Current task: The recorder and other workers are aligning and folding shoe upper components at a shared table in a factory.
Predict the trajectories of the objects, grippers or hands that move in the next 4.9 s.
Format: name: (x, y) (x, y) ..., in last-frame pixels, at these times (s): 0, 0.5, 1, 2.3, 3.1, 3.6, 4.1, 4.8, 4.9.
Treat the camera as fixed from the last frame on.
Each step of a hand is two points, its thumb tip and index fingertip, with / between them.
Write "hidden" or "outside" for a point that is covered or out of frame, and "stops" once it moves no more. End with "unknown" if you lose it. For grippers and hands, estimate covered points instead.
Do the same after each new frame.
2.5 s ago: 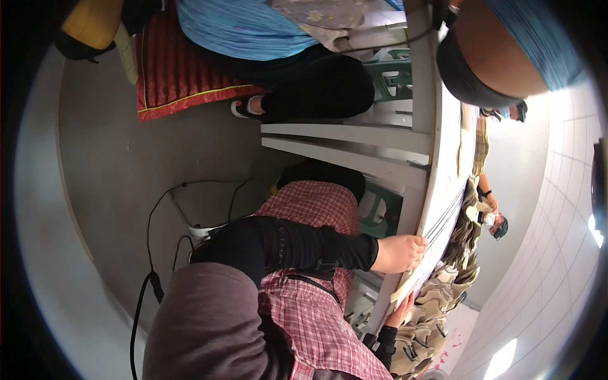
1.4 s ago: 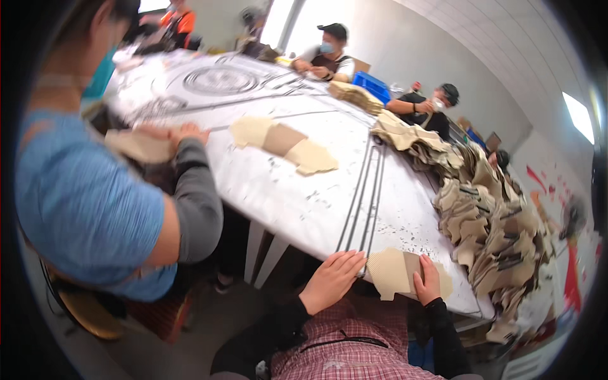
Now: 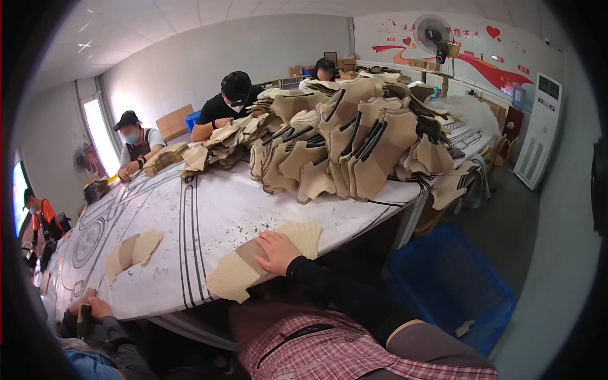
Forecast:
left hand: (94, 300)/(93, 301) (87, 275)/(81, 270) (87, 284)/(66, 251) (81, 267)/(69, 251) (74, 265)/(66, 254) (70, 264)/(63, 256) (65, 264)/(60, 259) (65, 265)/(60, 261) (62, 266)/(57, 263)
right hand: (256, 258)/(258, 238) (250, 252)/(253, 232) (239, 242)/(244, 222) (256, 232)/(262, 213) (242, 233)/(246, 213) (235, 238)/(238, 217) (235, 243)/(238, 222) (239, 235)/(242, 215) (235, 232)/(239, 212)

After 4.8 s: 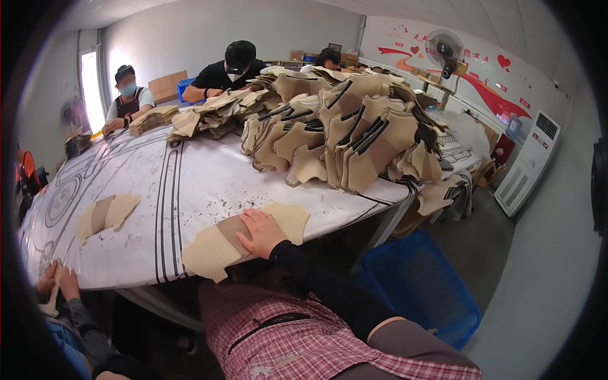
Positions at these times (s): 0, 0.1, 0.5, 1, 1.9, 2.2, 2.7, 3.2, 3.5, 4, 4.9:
left hand: (63, 267)/(57, 264) (60, 269)/(54, 266) (59, 270)/(52, 268) (59, 275)/(55, 278) (61, 277)/(58, 275) (53, 265)/(52, 263) (57, 284)/(54, 278) (54, 284)/(50, 280) (53, 280)/(49, 277) (51, 276)/(47, 275) (48, 259)/(47, 257)

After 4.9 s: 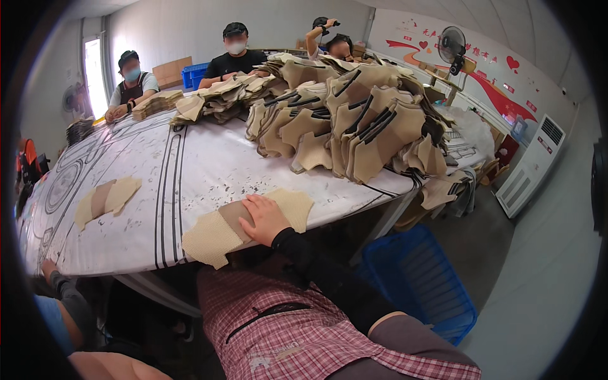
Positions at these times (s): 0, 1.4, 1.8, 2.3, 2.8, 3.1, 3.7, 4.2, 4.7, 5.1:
beige mesh shoe panel with brown center: (239, 222) (239, 222) (239, 222) (239, 222) (239, 222) (239, 222) (225, 203) (231, 201) stops
left hand: (50, 239)/(49, 237) (180, 189)/(189, 164) (226, 229)/(218, 205) (236, 235)/(230, 213) (236, 234)/(230, 212) (234, 234)/(228, 213) (215, 211)/(208, 191) stops

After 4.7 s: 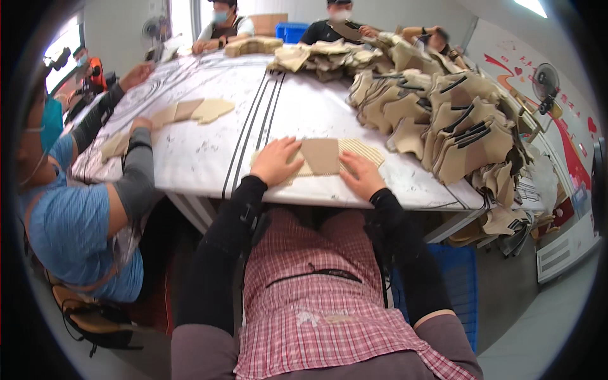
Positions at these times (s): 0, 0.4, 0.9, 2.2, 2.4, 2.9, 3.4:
beige mesh shoe panel with brown center: (320, 157) (320, 157) (320, 157) (366, 187) (339, 185) (331, 140) (333, 159)
white shoe lining with black foam strip: (131, 98) (131, 98) (131, 98) (318, 126) (328, 134) (331, 142) (333, 150)
left hand: (301, 162)/(298, 143) (298, 164)/(296, 145) (296, 163)/(294, 144) (304, 165)/(308, 159) (341, 170)/(332, 172) (317, 134)/(322, 132) (313, 157)/(319, 149)
right hand: (341, 173)/(341, 156) (337, 176)/(338, 159) (337, 176)/(338, 160) (397, 187)/(382, 185) (358, 180)/(344, 180) (350, 138)/(346, 135) (348, 156)/(344, 157)

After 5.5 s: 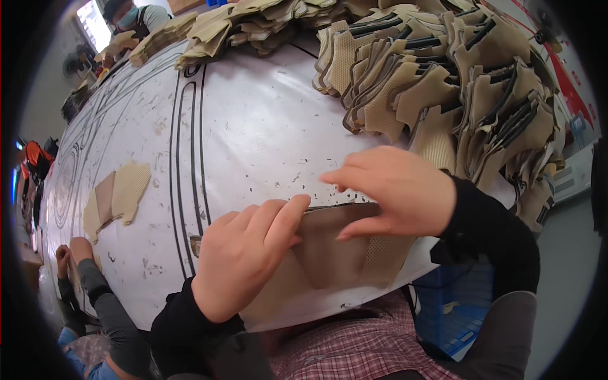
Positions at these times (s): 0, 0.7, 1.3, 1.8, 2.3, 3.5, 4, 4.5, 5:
beige mesh shoe panel with brown center: (328, 249) (327, 248) (328, 247) (332, 243) (322, 251) (315, 232) (321, 222) (321, 246) (318, 239)
white shoe lining with black foam strip: (328, 206) (312, 207) (299, 203) (298, 202) (298, 214) (305, 269) (309, 268) (333, 238) (364, 198)
left hand: (295, 241)/(302, 201) (286, 249)/(280, 232) (276, 237)/(256, 216) (277, 236)/(264, 171) (275, 235)/(282, 171) (286, 232)/(288, 177) (310, 227)/(312, 188) (332, 221)/(326, 202) (325, 211)/(313, 202)
right hand: (346, 231)/(342, 191) (320, 243)/(325, 209) (319, 239)/(340, 206) (319, 224)/(343, 203) (311, 237)/(335, 210) (306, 217)/(317, 177) (329, 296)/(332, 235) (381, 220)/(390, 186) (384, 224)/(396, 215)

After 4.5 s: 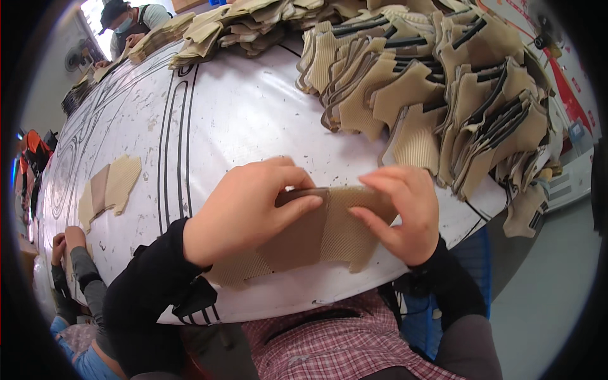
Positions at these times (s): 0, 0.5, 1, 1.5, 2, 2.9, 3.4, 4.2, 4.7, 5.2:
beige mesh shoe panel with brown center: (296, 233) (294, 225) (281, 238) (283, 218) (280, 248) (286, 246) (298, 213) (285, 194) (286, 194) (289, 191)
white shoe lining with black foam strip: (311, 228) (340, 190) (339, 200) (338, 208) (316, 194) (311, 182) (313, 160) (331, 199) stops
left hand: (309, 209)/(304, 192) (303, 200)/(293, 191) (312, 196)/(283, 190) (299, 176)/(283, 157) (257, 177)/(253, 166) (295, 194)/(293, 159) (290, 193)/(296, 162) (311, 227)/(314, 187) (309, 228)/(314, 187) (315, 232)/(319, 188)
right hand: (358, 212)/(365, 178) (361, 217)/(371, 207) (342, 192)/(350, 162) (289, 298)/(290, 226) (297, 285)/(296, 222) (291, 260)/(299, 194) (316, 219)/(302, 183) (355, 233)/(347, 207) (332, 303)/(317, 268) (340, 274)/(314, 260)

